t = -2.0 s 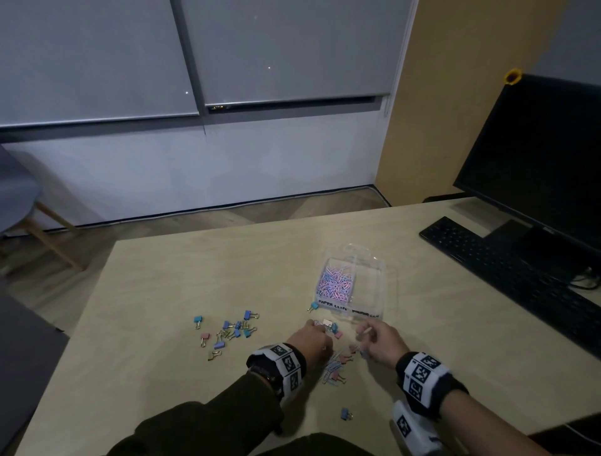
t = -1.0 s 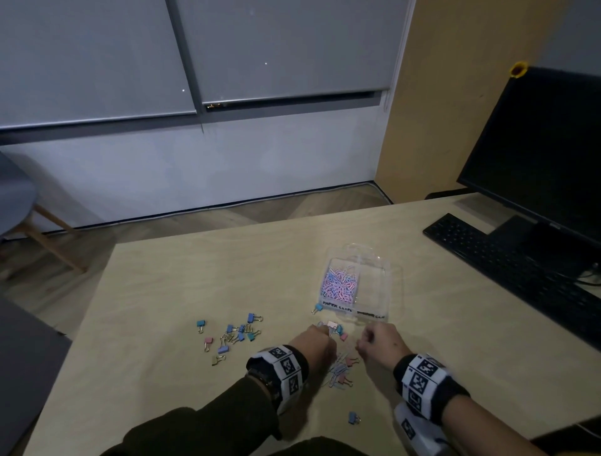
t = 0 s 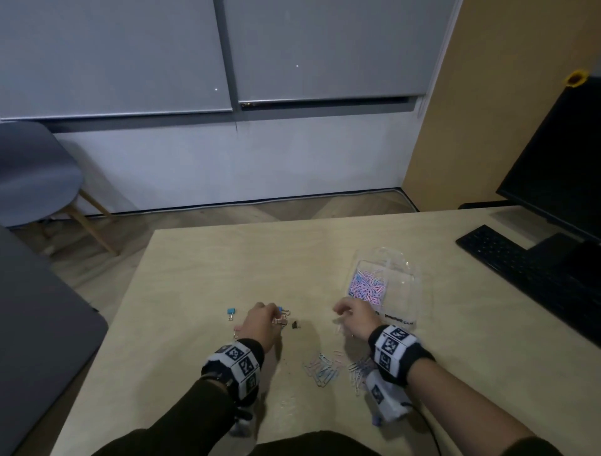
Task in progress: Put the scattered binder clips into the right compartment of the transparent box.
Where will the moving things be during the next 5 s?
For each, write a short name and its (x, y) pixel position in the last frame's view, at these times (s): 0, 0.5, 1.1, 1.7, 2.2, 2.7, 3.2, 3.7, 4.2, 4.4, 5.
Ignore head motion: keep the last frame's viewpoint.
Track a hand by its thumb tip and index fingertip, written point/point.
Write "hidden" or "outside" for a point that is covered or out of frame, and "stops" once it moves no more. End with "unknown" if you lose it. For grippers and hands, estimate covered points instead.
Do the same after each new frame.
bunch of striped paper clips: (338, 370) (338, 370) (338, 370) (338, 370) (338, 370) (338, 370) (338, 370) (338, 370) (382, 382) (382, 375) (371, 371)
left hand: (279, 320)/(278, 314) (314, 367)/(322, 347) (349, 356)/(357, 336) (347, 345)/(350, 338) (307, 309)/(309, 306) (301, 355)/(308, 339) (333, 367)/(341, 341) (328, 398)/(329, 350) (358, 394)/(365, 336) (355, 373)/(363, 351) (334, 358)/(331, 352)
right hand: (343, 318)/(335, 312) (367, 333)/(359, 330) (383, 343)/(378, 340) (375, 332)/(365, 337) (356, 331)/(348, 331) (348, 334)/(340, 340) (398, 368)/(386, 340) (374, 431)/(371, 346) (355, 401)/(368, 336) (364, 385)/(369, 345) (373, 349)/(370, 341)

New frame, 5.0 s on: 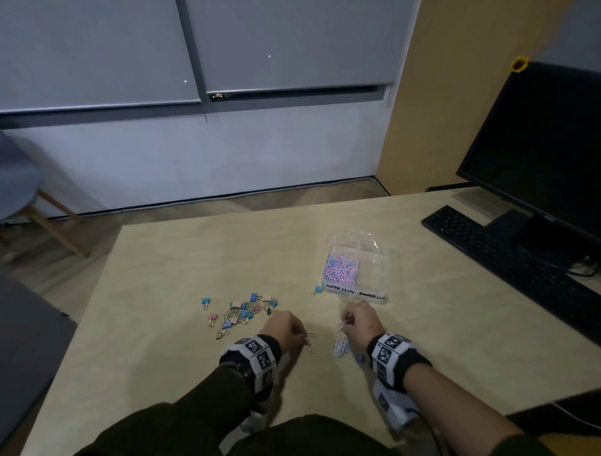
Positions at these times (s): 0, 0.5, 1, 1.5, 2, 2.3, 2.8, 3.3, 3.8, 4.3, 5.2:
bunch of striped paper clips: (338, 342) (299, 334) (328, 301) (345, 269) (339, 270) stops
left hand: (307, 336)/(305, 332) (298, 316)/(298, 311) (330, 287)/(328, 282) (343, 259)/(342, 263) (305, 342)/(308, 306) (308, 354)/(312, 307) (311, 339)/(315, 316) (291, 358)/(294, 317) (294, 357)/(295, 321) (308, 352)/(315, 335) (267, 321)/(272, 319)
right hand: (345, 325)/(342, 319) (328, 362)/(326, 330) (344, 335)/(335, 330) (359, 326)/(357, 326) (339, 254)/(340, 266) (352, 287)/(346, 285) (340, 339)/(331, 332) (341, 335)/(328, 308) (329, 352)/(320, 317) (321, 346)/(320, 314) (289, 356)/(294, 339)

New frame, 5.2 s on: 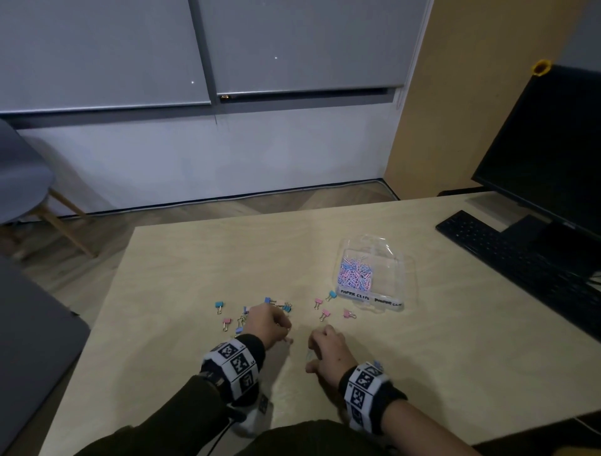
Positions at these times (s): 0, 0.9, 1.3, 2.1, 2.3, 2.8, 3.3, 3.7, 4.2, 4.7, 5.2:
bunch of colored binder clips: (255, 312) (255, 312) (255, 312) (255, 312) (255, 312) (255, 312) (255, 312) (255, 312) (255, 312) (260, 318) (260, 326)
left hand: (282, 326)/(287, 324) (320, 300)/(323, 295) (348, 271)/(348, 266) (319, 377)/(318, 352) (314, 371)/(316, 360) (312, 361)/(320, 352) (354, 271)/(359, 268) (291, 291)/(293, 277) (263, 337)/(274, 327) (239, 335)/(246, 315) (261, 335)/(265, 324)
right hand: (304, 363)/(309, 346) (360, 283)/(355, 277) (369, 264)/(361, 268) (310, 377)/(313, 350) (319, 366)/(321, 362) (342, 357)/(340, 360) (372, 272)/(364, 268) (355, 311)/(346, 303) (352, 334)/(342, 333) (306, 337)/(287, 318) (285, 322)/(263, 293)

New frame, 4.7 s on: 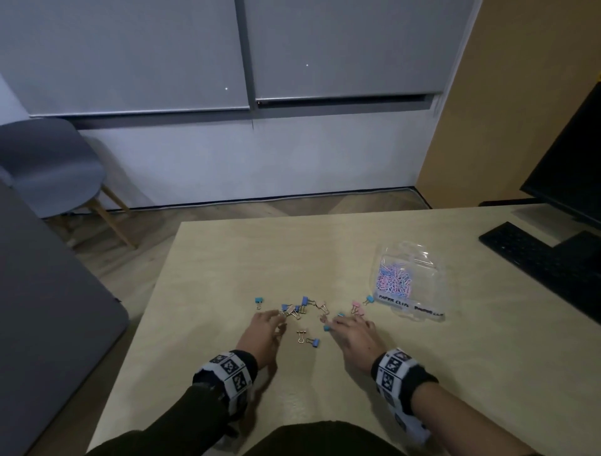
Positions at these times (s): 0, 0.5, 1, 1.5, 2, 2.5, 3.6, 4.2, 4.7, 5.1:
bunch of colored binder clips: (300, 316) (300, 323) (317, 335) (321, 336) (329, 338) (348, 340) (356, 351) (362, 353) (356, 352) (356, 353)
teal binder clip: (258, 301) (258, 301) (258, 301) (258, 301) (301, 319) hidden hidden hidden hidden hidden
left hand: (280, 330)/(286, 312) (301, 333)/(303, 322) (272, 327)/(274, 291) (277, 322)/(284, 298) (305, 362)/(291, 315) (334, 362)/(327, 302) (344, 350)/(344, 338) (351, 366)/(354, 312) (339, 343)/(345, 333) (334, 343)/(338, 334)
right hand: (344, 339)/(324, 318) (323, 322)/(302, 292) (363, 327)/(350, 307) (362, 332)/(349, 319) (413, 379)/(401, 357) (367, 371)/(380, 315) (384, 337)/(372, 339) (379, 333)/(367, 319) (355, 368)/(356, 334) (370, 346)/(365, 340)

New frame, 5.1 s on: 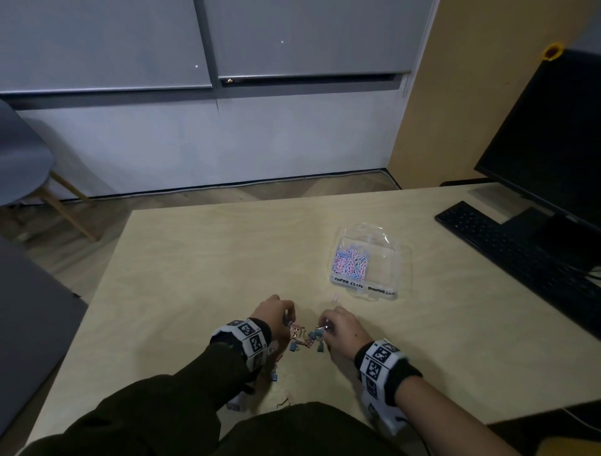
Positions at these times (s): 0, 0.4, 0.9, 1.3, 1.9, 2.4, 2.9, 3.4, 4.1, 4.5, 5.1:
transparent plastic box: (365, 264) (365, 264) (365, 264) (365, 263) (329, 264) (323, 264) stops
bunch of colored binder clips: (304, 337) (306, 340) (309, 341) (309, 341) (309, 341) (305, 340) (301, 339) (294, 345) (298, 350) (300, 350) (341, 270)
bunch of striped paper clips: (350, 262) (350, 262) (350, 262) (350, 262) (316, 257) (307, 263) stops
left hand: (288, 327)/(292, 318) (285, 328)/(290, 323) (281, 326)/(285, 322) (289, 308)/(289, 306) (316, 275)/(314, 271) (345, 269)/(343, 265) (273, 404)/(295, 338) (286, 368)/(289, 346) (268, 347)/(278, 351) (289, 326)/(292, 323) (346, 263)/(345, 256)
right hand: (323, 328)/(318, 322) (324, 335)/(324, 329) (346, 317)/(346, 313) (387, 279)/(390, 270) (353, 281)/(358, 267) (348, 319)/(345, 310) (311, 358)/(306, 320) (295, 400)/(301, 324) (318, 342)/(312, 343) (348, 314)/(340, 314) (365, 301)/(362, 301)

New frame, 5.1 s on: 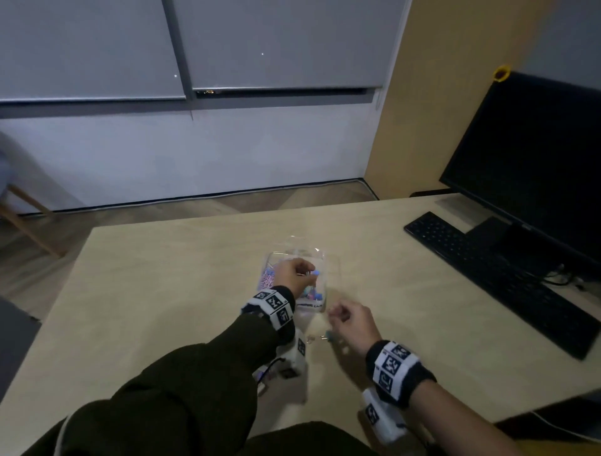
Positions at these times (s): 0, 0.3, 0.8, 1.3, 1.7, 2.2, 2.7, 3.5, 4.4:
left hand: (314, 277)/(313, 271) (297, 293)/(301, 284) (267, 379)/(276, 350) (269, 371)/(271, 354) (271, 362)/(274, 356) (268, 348)/(274, 345) (259, 353)/(266, 349) (269, 332)/(270, 327) (269, 342)/(275, 342)
right hand: (333, 317)/(329, 317) (322, 347)/(322, 319) (274, 386)/(284, 337) (278, 363)/(283, 353) (299, 353)/(296, 356) (310, 280)/(306, 276) (275, 381)/(277, 333) (313, 354)/(304, 352) (312, 329)/(306, 334)

